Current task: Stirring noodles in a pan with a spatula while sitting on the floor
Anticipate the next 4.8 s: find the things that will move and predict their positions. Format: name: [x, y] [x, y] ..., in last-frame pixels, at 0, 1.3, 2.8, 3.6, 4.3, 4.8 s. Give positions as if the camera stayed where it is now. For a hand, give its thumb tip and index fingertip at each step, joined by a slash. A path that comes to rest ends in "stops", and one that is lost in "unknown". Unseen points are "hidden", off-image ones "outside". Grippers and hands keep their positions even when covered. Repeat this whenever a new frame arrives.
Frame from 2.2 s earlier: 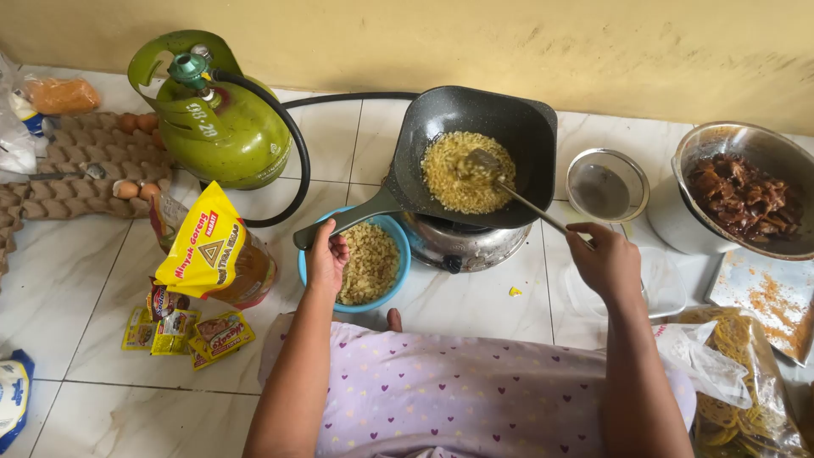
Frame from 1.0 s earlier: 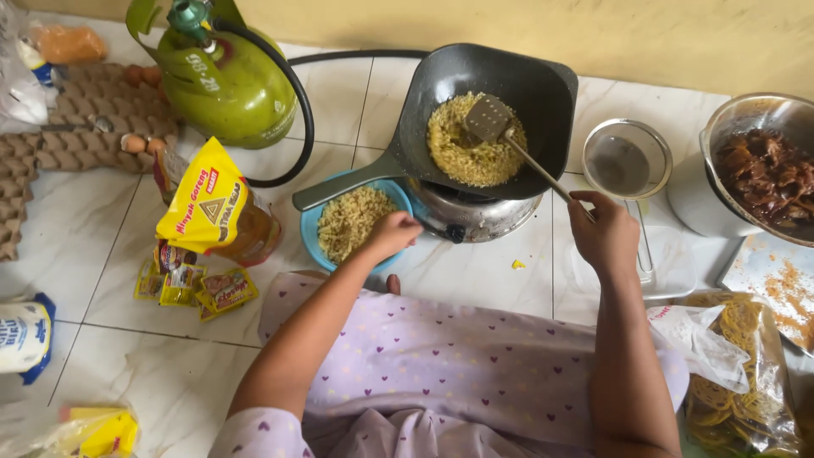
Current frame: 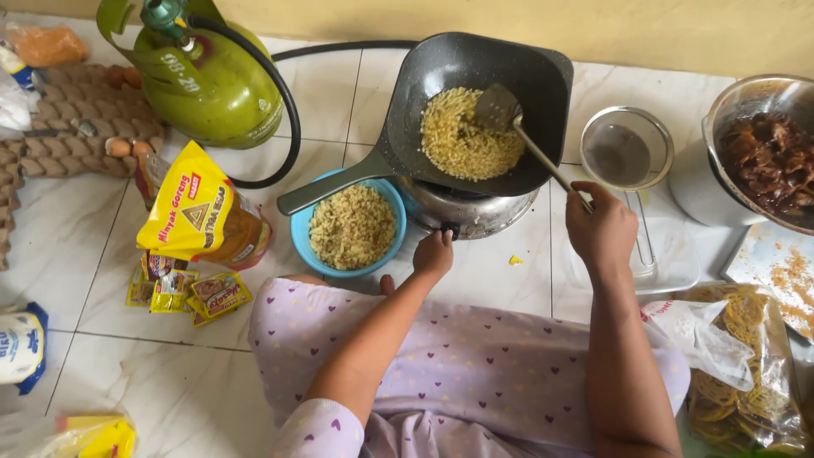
metal slotted spatula: [529, 144] [499, 145] [503, 183] [528, 139] [543, 135] [544, 134]
left hand: [448, 231]/[444, 243] [367, 199]/[364, 205] [319, 195]/[322, 195] [440, 242]/[435, 245] [454, 237]/[447, 249] [454, 237]/[447, 248]
right hand: [575, 196]/[575, 187] [538, 181]/[539, 175] [571, 220]/[565, 217] [583, 200]/[583, 192] [594, 200]/[595, 189] [597, 200]/[597, 189]

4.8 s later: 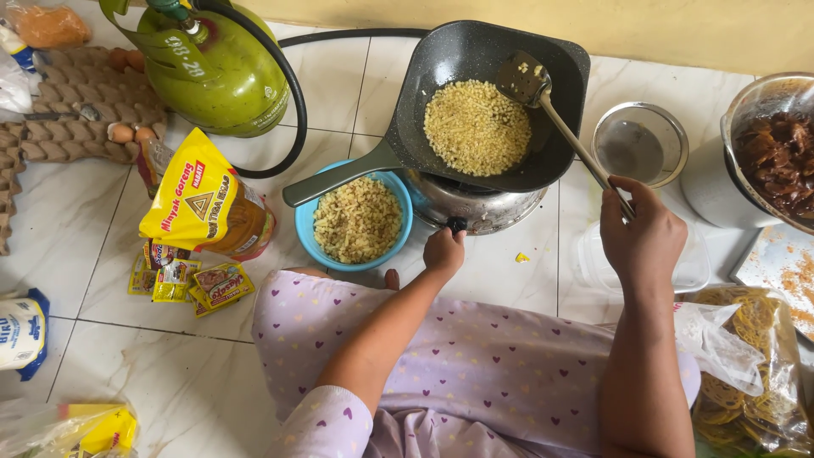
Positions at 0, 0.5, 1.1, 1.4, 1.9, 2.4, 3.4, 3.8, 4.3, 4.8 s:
metal slotted spatula: [560, 125] [541, 127] [501, 169] [552, 133] [509, 172] [515, 177] [499, 162] [486, 113] [534, 178] [548, 182]
left hand: [461, 230]/[453, 241] [426, 210]/[427, 208] [335, 185]/[304, 171] [316, 176]/[313, 179] [324, 176]/[327, 191] stops
right hand: [613, 194]/[613, 184] [571, 173]/[572, 168] [561, 214]/[560, 204] [600, 197]/[601, 186] [572, 210]/[567, 202] [575, 218]/[572, 208] [563, 214]/[556, 195] [527, 182]/[530, 156] [617, 234]/[603, 204] [618, 242]/[604, 211]

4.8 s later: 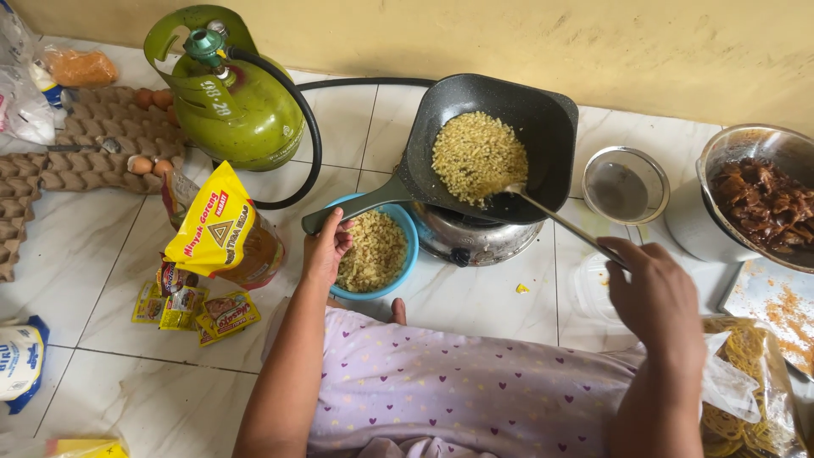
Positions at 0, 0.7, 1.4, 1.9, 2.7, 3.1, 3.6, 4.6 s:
metal slotted spatula: [549, 214] [560, 162] [496, 192] [540, 182] [507, 204] [539, 190] [508, 166] [547, 181]
right hand: [615, 267]/[601, 240] [588, 220]/[592, 203] [553, 236]/[550, 226] [586, 237]/[586, 222] [575, 245]/[569, 235] [584, 237]/[583, 225] [542, 205]/[540, 197] [596, 235]/[595, 223]

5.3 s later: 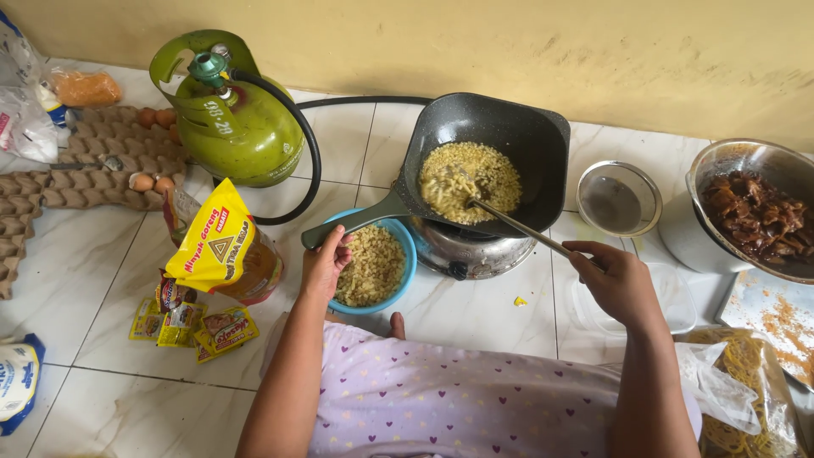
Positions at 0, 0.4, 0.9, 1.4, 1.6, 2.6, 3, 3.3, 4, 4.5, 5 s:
metal slotted spatula: [506, 219] [519, 211] [529, 182] [491, 204] [498, 216] [544, 214] [504, 218] [519, 222] [518, 198] [528, 215] [538, 230]
right hand: [575, 258]/[567, 247] [571, 253]/[567, 242] [562, 226]/[561, 219] [546, 244]/[541, 232] [559, 254]/[555, 242] [586, 249]/[587, 242] [573, 255]/[570, 246] [574, 257]/[570, 246] [549, 238]/[547, 229] [595, 262]/[592, 238] [596, 284]/[600, 258]

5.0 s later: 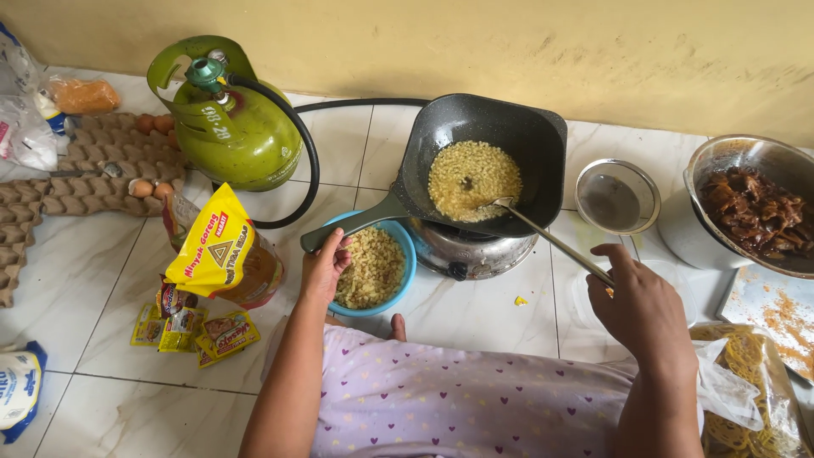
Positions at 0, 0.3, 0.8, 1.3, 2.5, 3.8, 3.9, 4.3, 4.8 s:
metal slotted spatula: [537, 229] [550, 226] [516, 197] [495, 185] [521, 190] [483, 203] [489, 212] [543, 195] [526, 229]
right hand: [596, 282]/[600, 255] [612, 285]/[616, 267] [563, 253]/[564, 237] [537, 238]/[540, 224] [578, 241]/[579, 228] [552, 240]/[548, 238] [555, 246]/[551, 242] [596, 243]/[600, 237] [590, 256]/[591, 267]

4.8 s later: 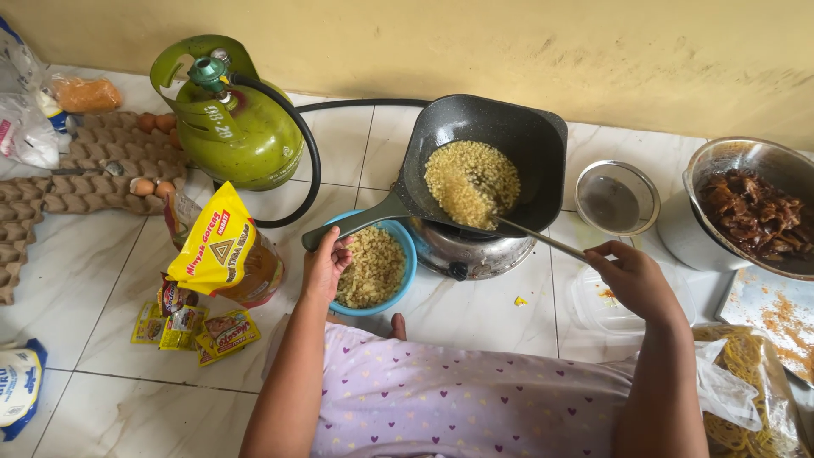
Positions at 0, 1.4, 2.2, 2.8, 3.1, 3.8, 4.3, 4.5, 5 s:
metal slotted spatula: [524, 229] [501, 212] [550, 195] [551, 195] [553, 187] [546, 198] [551, 204] [562, 222] [529, 209]
left hand: [337, 229]/[344, 235] [340, 227]/[342, 238] [337, 230]/[345, 238] [418, 275]/[418, 281] [459, 277]/[451, 292] [459, 276]/[451, 287] [460, 276]/[452, 288] [464, 281]/[449, 288] [326, 221]/[311, 207]
right hand: [588, 255]/[588, 267] [555, 244]/[557, 244] [598, 248]/[620, 238] [614, 245]/[642, 235] [614, 247]/[639, 237] [603, 249]/[624, 238] [611, 254]/[633, 242] [627, 267]/[645, 253] [585, 258]/[594, 248]

